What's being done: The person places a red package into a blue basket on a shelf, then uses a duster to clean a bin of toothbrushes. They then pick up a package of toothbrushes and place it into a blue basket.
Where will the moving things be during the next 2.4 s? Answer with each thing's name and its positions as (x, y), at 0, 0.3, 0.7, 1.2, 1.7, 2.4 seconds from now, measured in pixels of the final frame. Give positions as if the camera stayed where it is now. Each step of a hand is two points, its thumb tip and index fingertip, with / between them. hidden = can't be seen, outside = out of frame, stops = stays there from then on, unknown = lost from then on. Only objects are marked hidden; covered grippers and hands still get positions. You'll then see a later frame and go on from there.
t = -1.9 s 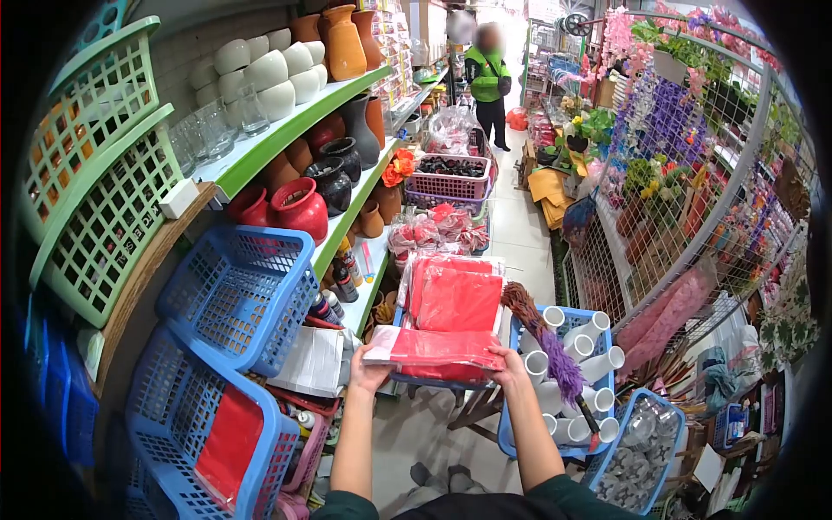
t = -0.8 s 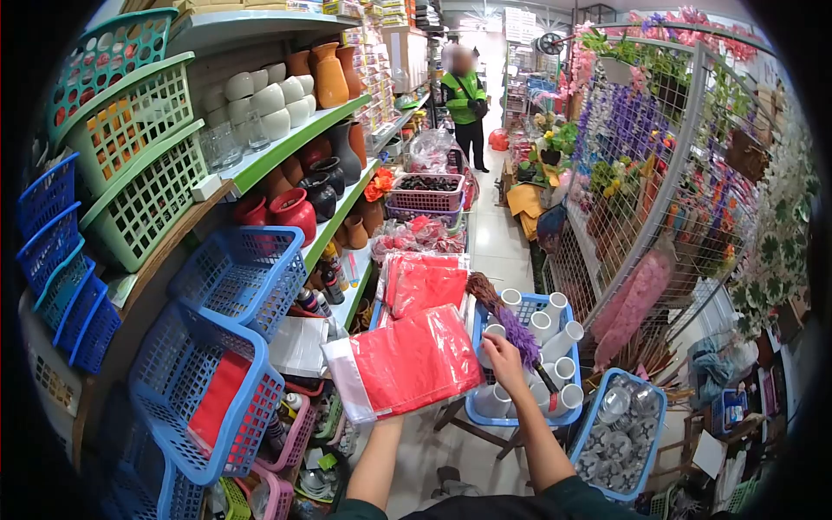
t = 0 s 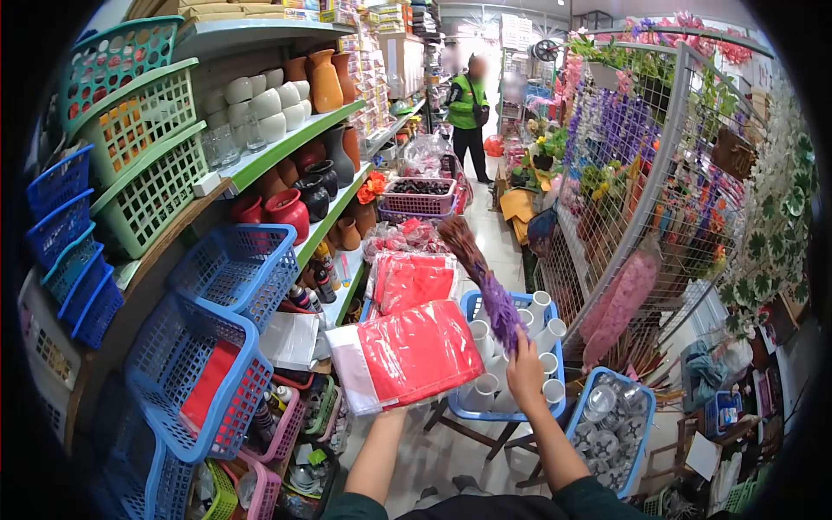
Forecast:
purple and brown duster: (494, 296) (392, 390) (472, 319) (411, 338) (361, 412) (491, 304)
right hand: (511, 356)/(517, 329) (475, 416)/(457, 398) (502, 374)/(503, 352) (476, 396)/(468, 372) (458, 429)/(429, 418) (517, 354)/(519, 330)

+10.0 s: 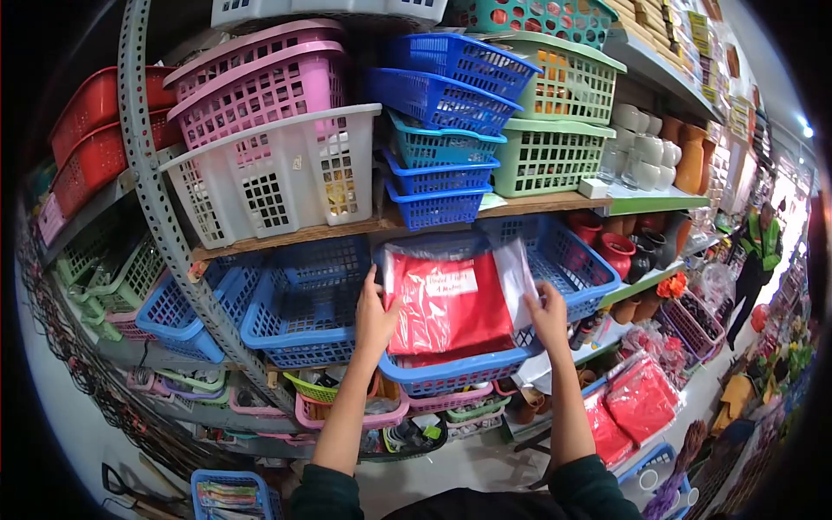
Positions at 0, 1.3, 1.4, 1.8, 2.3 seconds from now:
red and white cloth in a labelled plastic packet: (455, 299) (452, 336) stops
left hand: (399, 296)/(387, 282) (423, 345)/(415, 345) (441, 355)/(434, 352) (529, 411)/(534, 402) (621, 417)/(625, 411)
right hand: (528, 297)/(532, 287) (509, 335)/(514, 328) (506, 342)/(510, 333) (537, 409)/(540, 390) (633, 421)/(642, 411)

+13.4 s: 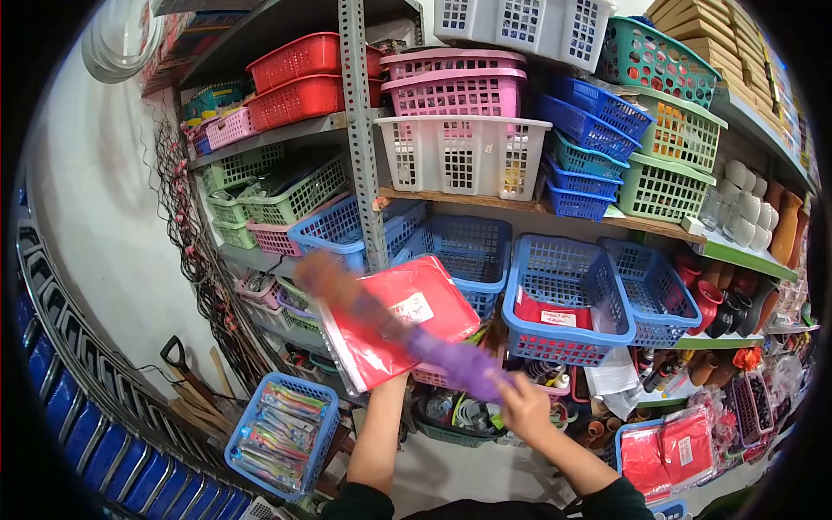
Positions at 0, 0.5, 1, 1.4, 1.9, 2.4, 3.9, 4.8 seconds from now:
red cloth in a labelled plastic packet: hidden hidden (394, 323) hidden hidden hidden (560, 286) (560, 286)
purple and brown duster: (422, 343) (457, 315) (475, 315) (570, 292) (641, 289) (652, 307) (652, 307) (655, 270)
right hand: (504, 397)/(489, 372) (514, 385)/(511, 365) (529, 380)/(523, 352) (603, 357)/(602, 332) (656, 313)/(656, 312) (631, 277)/(634, 267) (590, 303)/(589, 291) (669, 309)/(676, 302)

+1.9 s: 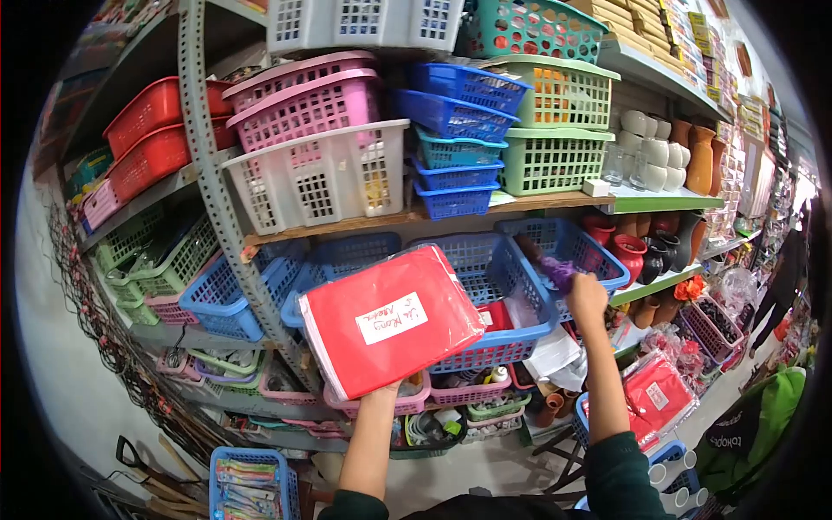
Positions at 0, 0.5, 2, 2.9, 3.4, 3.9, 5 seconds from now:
purple and brown duster: (553, 268) (570, 283) (570, 283) (564, 246) (410, 309) (277, 399) (199, 478)
right hand: (577, 288)/(577, 287) (537, 263)/(539, 250) (502, 294)/(497, 281) (591, 282)/(597, 272) (486, 345)/(490, 325) (347, 409)/(351, 398) (240, 467)/(244, 462)

